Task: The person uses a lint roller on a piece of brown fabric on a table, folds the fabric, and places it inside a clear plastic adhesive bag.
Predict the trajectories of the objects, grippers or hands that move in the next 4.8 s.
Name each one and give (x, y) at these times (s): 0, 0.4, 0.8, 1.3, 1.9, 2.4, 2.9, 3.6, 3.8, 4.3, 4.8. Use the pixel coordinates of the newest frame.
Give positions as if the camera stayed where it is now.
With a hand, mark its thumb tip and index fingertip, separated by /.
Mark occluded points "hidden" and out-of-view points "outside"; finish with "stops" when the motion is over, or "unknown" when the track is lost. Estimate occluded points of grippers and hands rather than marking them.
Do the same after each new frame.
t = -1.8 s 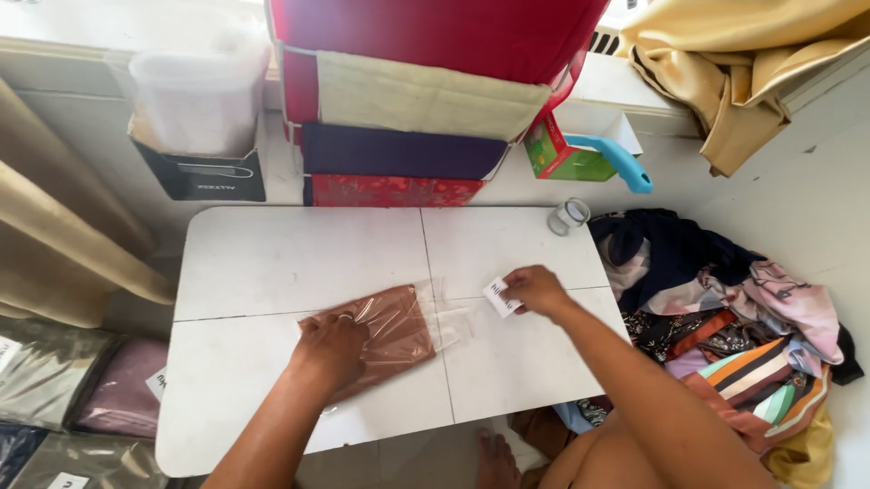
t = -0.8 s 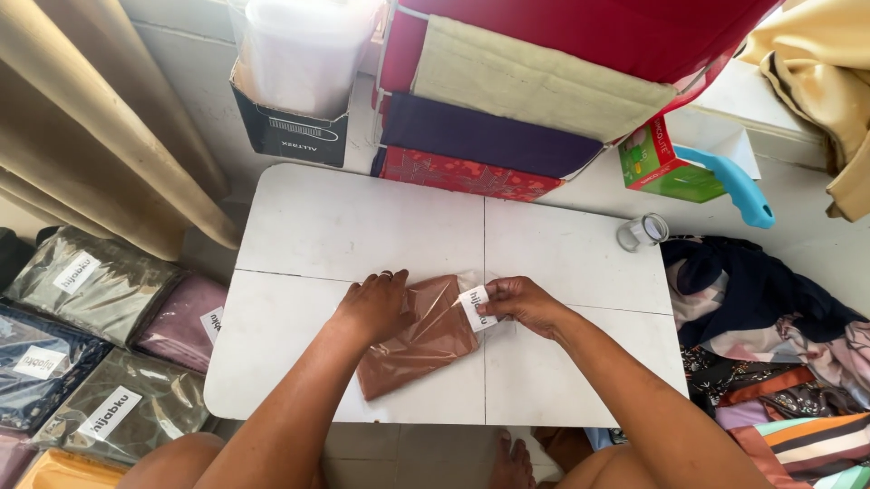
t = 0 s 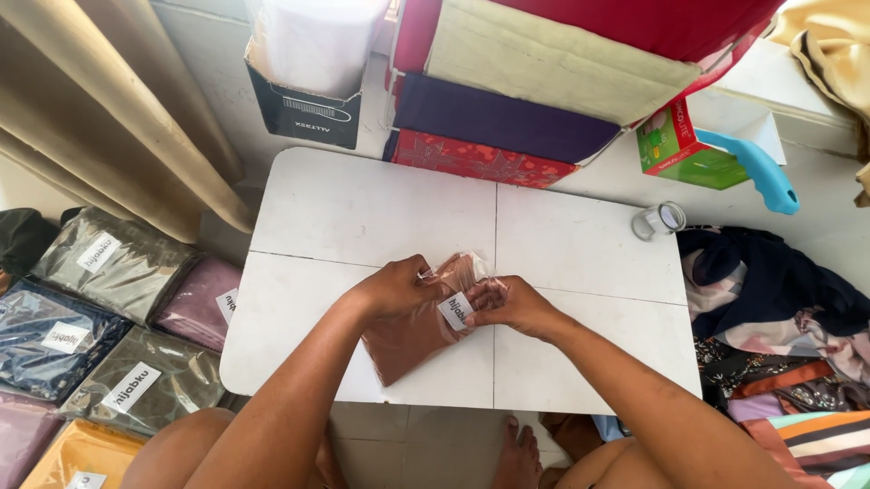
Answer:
brown fabric in clear plastic bag: (419, 330) (426, 323) (438, 313) (457, 316) (480, 297) (492, 290) (495, 292) (491, 293) (486, 286) (476, 307) (469, 310)
white hijabku label card: (457, 312) (459, 311) (454, 315) (464, 322) (484, 310) (491, 301) (493, 306) (488, 305) (487, 298) (470, 295) hidden
left hand: (441, 295)/(424, 284) (445, 312)/(435, 278) (433, 318)/(441, 287) (437, 328)/(450, 308) (474, 323)/(475, 279) (465, 268)/(468, 256) (456, 257)/(454, 257) (461, 299)/(474, 266) (466, 289)/(470, 265) (435, 297)/(410, 265) (439, 293)/(414, 261)
right hand: (471, 319)/(466, 301) (473, 314)/(469, 303) (510, 273)/(502, 270) (539, 312)/(531, 274) (531, 286)/(526, 261) (541, 276)/(534, 259) (554, 260)/(540, 272) (541, 269)/(534, 252) (510, 289)/(517, 248) (487, 272)/(489, 265) (441, 314)/(445, 271)

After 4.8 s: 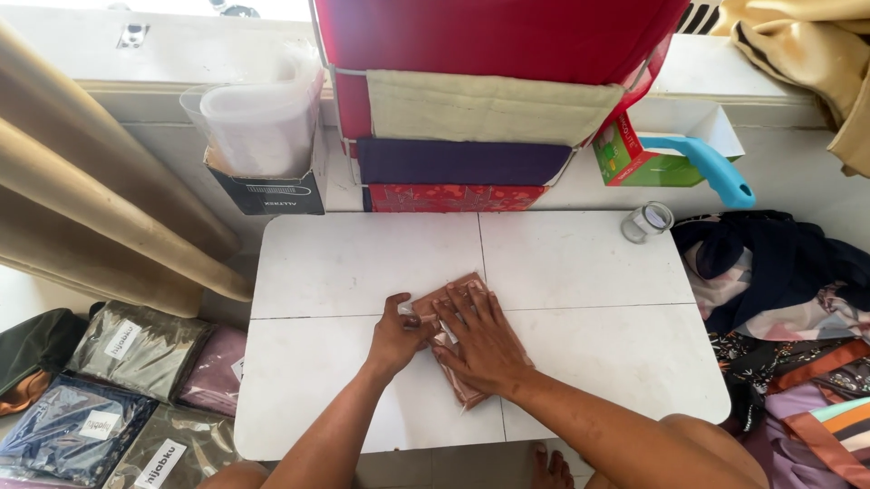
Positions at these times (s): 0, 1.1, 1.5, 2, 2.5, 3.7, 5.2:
brown fabric in clear plastic bag: (466, 340) (472, 338) (474, 336) (493, 277) outside outside hidden
white hijabku label card: hidden hidden (469, 321) (492, 275) outside outside hidden
left hand: (434, 328)/(409, 298) (429, 326)/(405, 296) (442, 325)/(419, 277) (451, 293)/(427, 278) outside outside unknown
right hand: (438, 349)/(436, 305) (436, 351)/(435, 306) (484, 302)/(505, 239) (541, 233)/(545, 223) (606, 289)/(538, 200) (488, 273)/(486, 261) (755, 300)/(760, 302)

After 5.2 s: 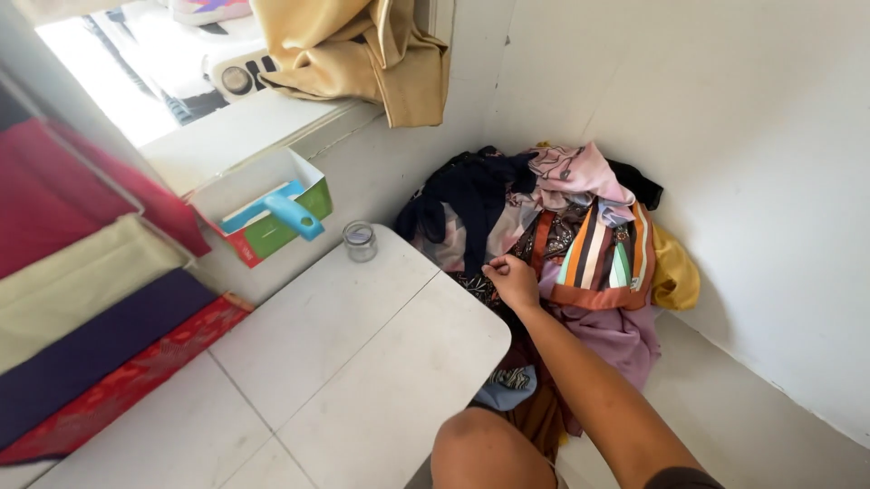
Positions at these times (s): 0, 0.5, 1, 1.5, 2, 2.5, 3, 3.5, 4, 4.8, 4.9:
sheer navy scarf: (469, 197) (489, 232) (455, 361) outside outside outside outside (280, 481) (240, 486) outside outside
right hand: (484, 266)/(490, 265) (485, 285)/(481, 274) (322, 413)/(313, 408) (202, 411)/(214, 386) (194, 342)/(195, 353) (304, 266)/(314, 263) (363, 258)/(359, 273) (455, 199)/(464, 205) (413, 199)/(422, 209) (134, 424)/(137, 397) outside/(142, 425)

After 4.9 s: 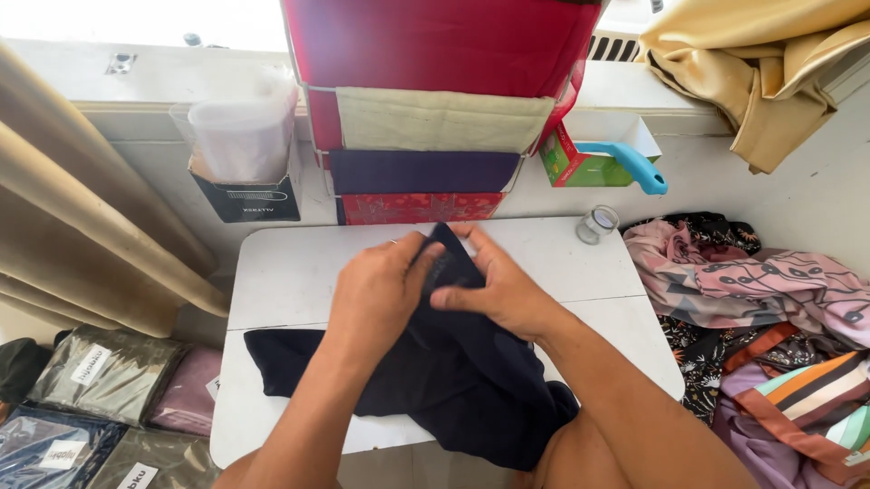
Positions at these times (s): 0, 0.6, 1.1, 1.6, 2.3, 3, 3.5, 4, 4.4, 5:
sheer navy scarf: (455, 367) (394, 343) (379, 340) (365, 344) (363, 304) (415, 361) (432, 360) stops
left hand: (436, 253)/(421, 262) (140, 212)/(163, 258) (2, 236)/(31, 222) (6, 240)/(25, 231) (293, 419)/(304, 410) (486, 296)/(494, 296) (466, 302)/(459, 307) (443, 309)/(435, 304) (440, 309)/(433, 309) (433, 339)/(410, 336)
right hand: (434, 295)/(439, 240) (488, 343)/(497, 357) (532, 329)/(527, 314) (536, 310)/(523, 309) (630, 224)/(613, 215) (459, 300)/(453, 311) (501, 303)/(493, 305) (508, 279)/(494, 289) (491, 323)/(487, 316) (481, 337)/(464, 314)

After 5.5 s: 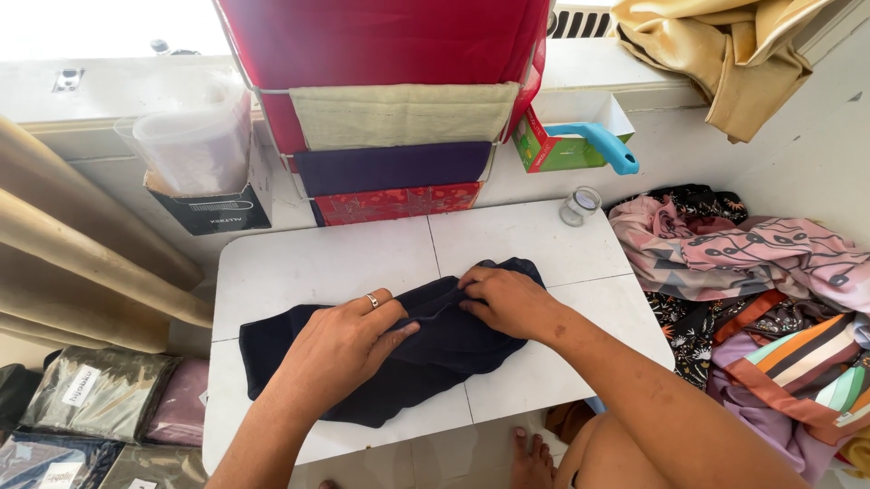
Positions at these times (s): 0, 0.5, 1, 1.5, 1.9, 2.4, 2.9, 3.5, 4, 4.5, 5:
sheer navy scarf: (415, 353) (399, 331) (364, 336) (365, 349) (357, 348) (364, 349) (368, 348) (362, 362) (356, 366) (354, 358) (362, 356)
left hand: (411, 328)/(389, 327) (342, 289)/(322, 300) (249, 257)/(238, 282) (277, 313)/(234, 346) (236, 334)/(228, 364) (246, 367)/(230, 400) (263, 366)/(248, 393) (292, 349)/(285, 366) (300, 347)/(302, 357) (306, 324)/(307, 346) (292, 322)/(293, 344)
right hand: (464, 304)/(468, 305) (500, 249)/(500, 241) (504, 287)/(497, 291) (481, 290)/(469, 299) (495, 333)/(493, 322) (533, 332)/(524, 327) (450, 297)/(458, 282) (327, 375)/(313, 339) (337, 352)/(344, 334) (340, 326)/(333, 315) (377, 335)/(355, 325)

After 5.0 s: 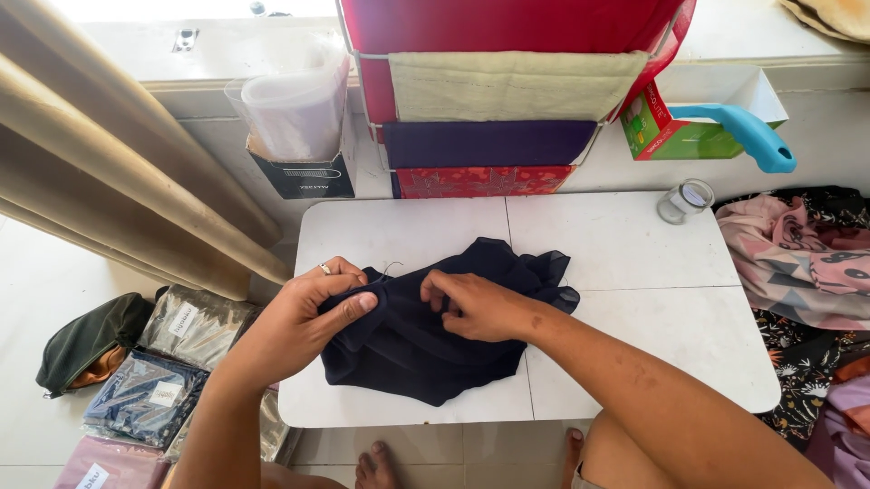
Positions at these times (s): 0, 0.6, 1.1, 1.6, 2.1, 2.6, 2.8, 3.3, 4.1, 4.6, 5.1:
sheer navy scarf: (435, 337) (419, 336) (421, 339) (421, 339) (417, 344) (428, 347) (428, 347) (419, 325) (396, 303) (413, 307) (439, 328)
left hand: (374, 296)/(372, 317) (341, 295)/(341, 318) (347, 314)/(345, 332) (346, 325)/(344, 340) (337, 317)/(330, 328) (341, 293)/(335, 297) (325, 281)/(317, 284) (291, 268)/(285, 260) (212, 208)/(205, 212) (222, 216)/(216, 226) (269, 245)/(274, 252)
right hand: (450, 316)/(428, 302) (432, 347)/(447, 314) (443, 358)/(445, 344) (433, 346)/(419, 323) (463, 299)/(459, 294) (537, 346)/(542, 340) (571, 339)/(572, 334) (622, 296)/(621, 296) (655, 242)/(672, 242) (705, 214)/(702, 197) (767, 206)/(762, 206)

